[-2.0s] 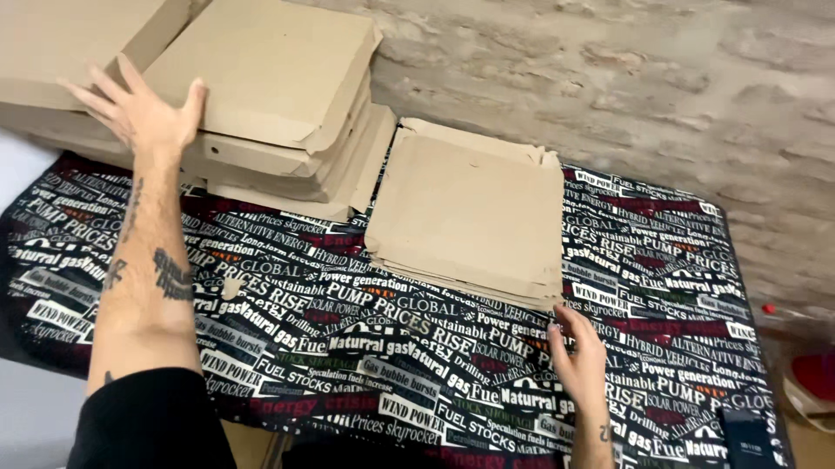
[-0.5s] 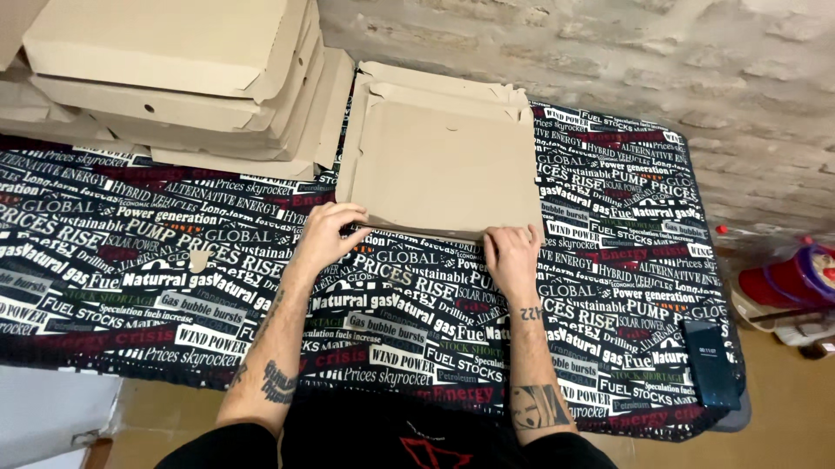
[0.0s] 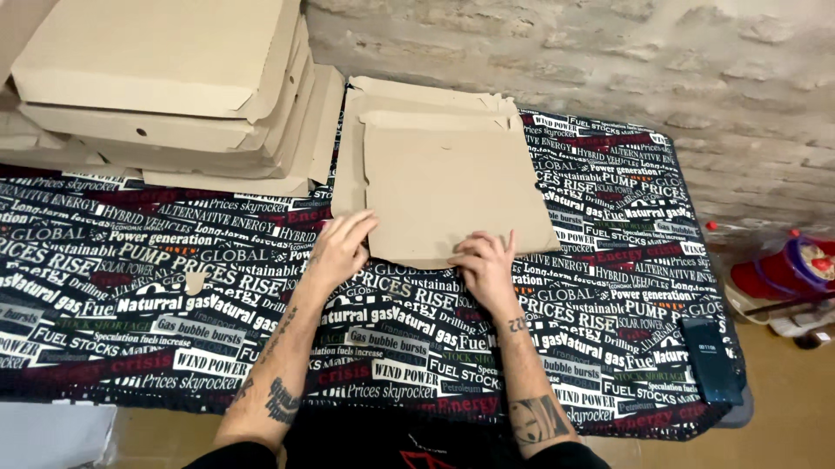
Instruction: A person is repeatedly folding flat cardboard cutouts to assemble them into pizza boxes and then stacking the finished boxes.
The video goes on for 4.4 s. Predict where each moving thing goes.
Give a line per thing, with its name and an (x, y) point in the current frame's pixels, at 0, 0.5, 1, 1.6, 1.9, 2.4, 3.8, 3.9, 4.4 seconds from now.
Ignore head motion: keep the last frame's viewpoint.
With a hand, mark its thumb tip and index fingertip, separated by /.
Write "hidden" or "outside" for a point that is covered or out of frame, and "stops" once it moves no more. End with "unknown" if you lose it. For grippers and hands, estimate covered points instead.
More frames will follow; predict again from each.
cardboard pizza box lid with curved slit: (454, 186) (428, 183) (438, 171) (438, 171) (439, 175) (447, 157) (466, 166) stops
left hand: (363, 245)/(380, 223) (349, 248)/(358, 223) (363, 254)/(359, 226) (365, 247)/(366, 243) (370, 248)/(371, 244) (382, 211)/(385, 192) (382, 237)/(381, 221) (382, 234)/(382, 226) (391, 230)/(393, 227)
right hand: (464, 261)/(451, 262) (522, 212)/(521, 197) (451, 250)/(442, 241) (456, 250)/(447, 243) (454, 252)/(444, 248) (460, 224)/(450, 223) (466, 237)/(452, 226) stops

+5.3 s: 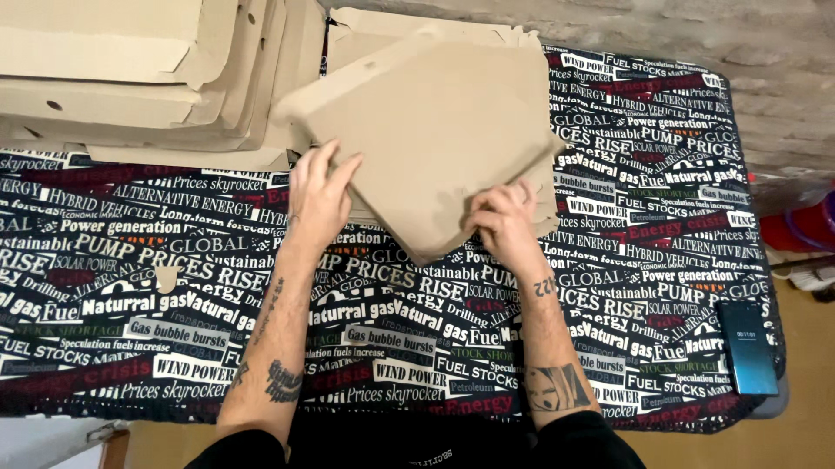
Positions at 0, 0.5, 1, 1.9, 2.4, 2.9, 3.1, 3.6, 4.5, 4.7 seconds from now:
cardboard pizza box lid with curved slit: (424, 141) (438, 134) (463, 132) (464, 129) (391, 1) outside (69, 35) stops
left hand: (345, 190)/(362, 164) (396, 222)/(386, 208) (377, 214)/(379, 207) (390, 206)/(389, 198) (241, 165)/(240, 146) outside outside (328, 203)/(330, 194) (345, 205)/(349, 202) (356, 212)/(360, 206)
right hand: (477, 215)/(468, 224) (450, 223)/(446, 205) (469, 217)/(461, 209) (460, 216)/(456, 205) (605, 185)/(600, 173) (441, 223)/(443, 198) (443, 221)/(445, 199) (452, 214)/(448, 200) (454, 213)/(450, 211) (453, 217)/(445, 212)

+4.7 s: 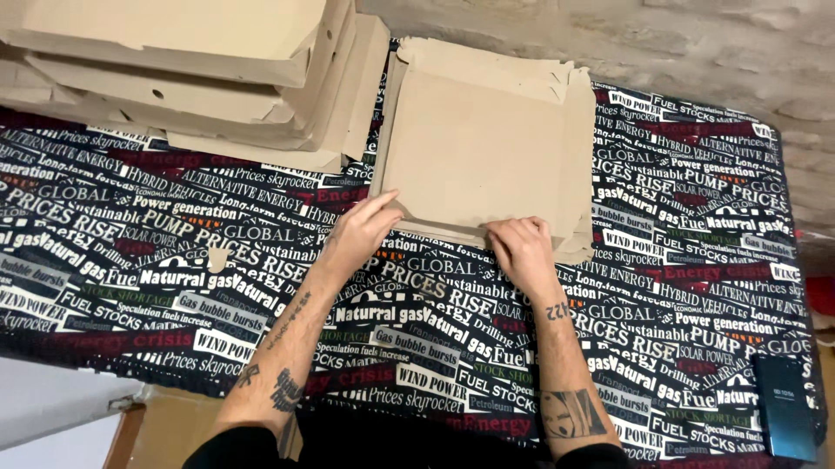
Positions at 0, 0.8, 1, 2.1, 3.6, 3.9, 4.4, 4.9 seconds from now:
cardboard pizza box lid with curved slit: (183, 29) (183, 29) (183, 29) (183, 29) (183, 29) (183, 29) (183, 29) outside
cardboard pizza box base: (488, 150) (490, 164) (490, 166) (506, 164) (465, 155) (477, 162) (477, 165) (479, 171)
left hand: (399, 218)/(403, 212) (393, 214)/(394, 202) (401, 219)/(400, 215) (412, 229)/(430, 214) (390, 215)/(382, 198) (422, 235)/(408, 233) (350, 99)/(316, 60) (261, 27)/outside
right hand: (490, 234)/(483, 228) (566, 217)/(592, 186) (477, 248)/(477, 222) (470, 252)/(456, 241) (577, 213)/(578, 194) (478, 250)/(481, 225) (480, 260)/(481, 236) (538, 297)/(542, 278)

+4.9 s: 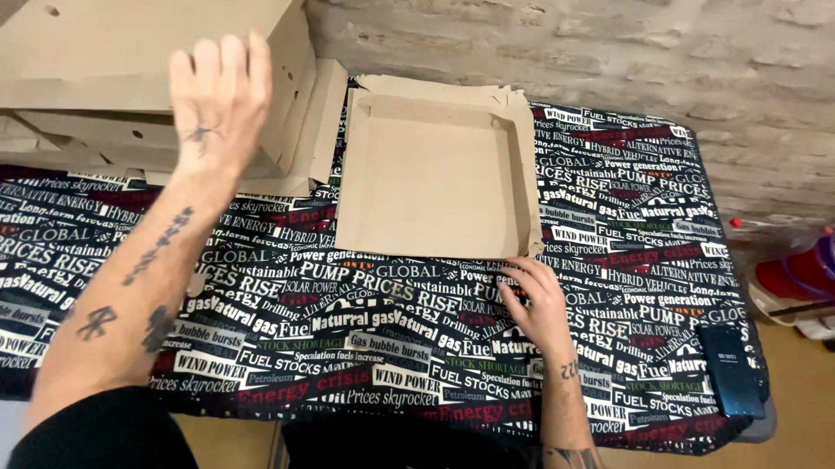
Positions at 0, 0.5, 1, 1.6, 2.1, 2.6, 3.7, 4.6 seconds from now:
cardboard pizza box lid with curved slit: (150, 46) (403, 84) (477, 152) (449, 174) (440, 184) (431, 227) (429, 241) (427, 235)
left hand: (230, 66)/(243, 33) (275, 239)/(190, 177) (377, 226)/(367, 225) (380, 214)/(360, 223) (376, 227)/(349, 217) (339, 269)/(328, 256) (376, 152)/(358, 158) (355, 126)/(356, 139)
right hand: (499, 286)/(500, 269) (560, 286)/(588, 234) (564, 238)/(579, 216) (533, 226)/(536, 221) (526, 225)/(531, 221) (521, 278)/(527, 265) (504, 172)/(511, 175) (502, 159)/(511, 154)

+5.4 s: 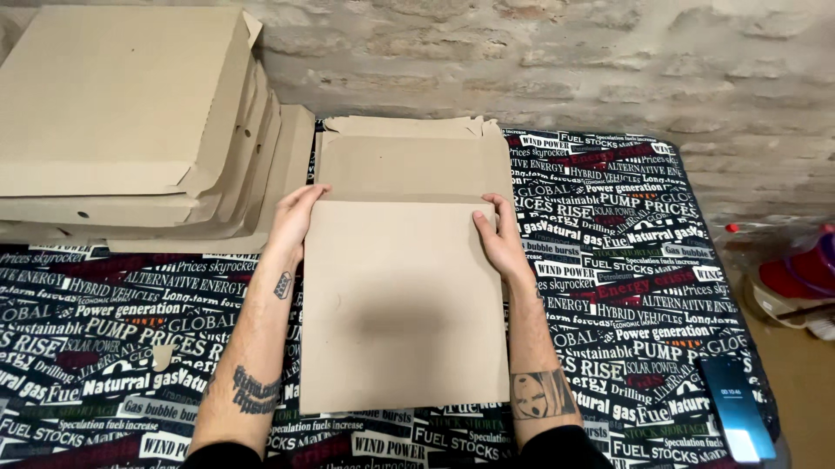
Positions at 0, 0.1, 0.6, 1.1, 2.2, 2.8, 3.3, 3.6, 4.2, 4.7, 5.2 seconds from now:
cardboard pizza box lid with curved slit: (402, 300) (404, 304) (406, 309) (369, 330) (17, 159) stops
cardboard pizza box cutout with vent holes: (411, 162) (411, 162) (411, 162) (411, 162) (411, 162) (411, 162) (405, 211) (403, 209) (416, 261) (405, 234) (412, 240)
left hand: (321, 183)/(326, 184) (318, 184)/(330, 194) (331, 287)/(317, 248) (261, 365)/(251, 303) (168, 162)/(53, 137) outside outside (267, 268)/(261, 245) (298, 267)/(299, 256) (371, 320)/(358, 310) (356, 327)/(357, 320)
right hand: (480, 209)/(484, 198) (483, 212)/(485, 203) (507, 215)/(511, 209) (499, 198)/(499, 186) (462, 295)/(455, 285) (409, 300)/(410, 277) (403, 283)/(399, 265) (428, 271)/(411, 263) (488, 293)/(481, 300) (425, 306)/(420, 293) (424, 303)/(419, 300)

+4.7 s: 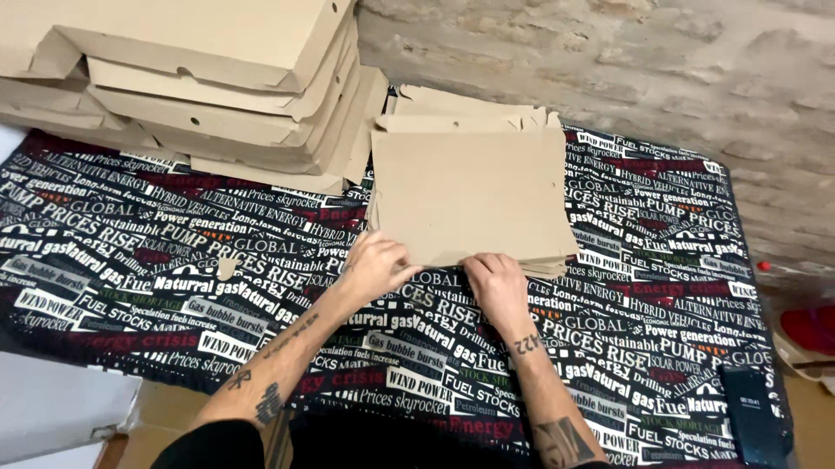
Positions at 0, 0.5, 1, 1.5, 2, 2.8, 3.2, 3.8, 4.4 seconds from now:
cardboard pizza box cutout with vent holes: (470, 191) (475, 197) (477, 198) (483, 195) (467, 195) (468, 197) (473, 196) (465, 216) (487, 204)
left hand: (417, 272)/(406, 262) (403, 275)/(404, 270) (418, 276)/(417, 272) (420, 268)/(419, 263) (389, 256)/(387, 234) (390, 255)/(389, 245) (398, 253)/(408, 243) (368, 241)/(373, 216) (385, 264)/(389, 256)
right hand: (467, 270)/(464, 257) (467, 267)/(462, 263) (467, 269)/(459, 265) (467, 270)/(455, 266) (560, 248)/(567, 228) (468, 273)/(464, 268) (469, 272)/(463, 268) (541, 257)/(532, 257) (469, 283)/(468, 278)

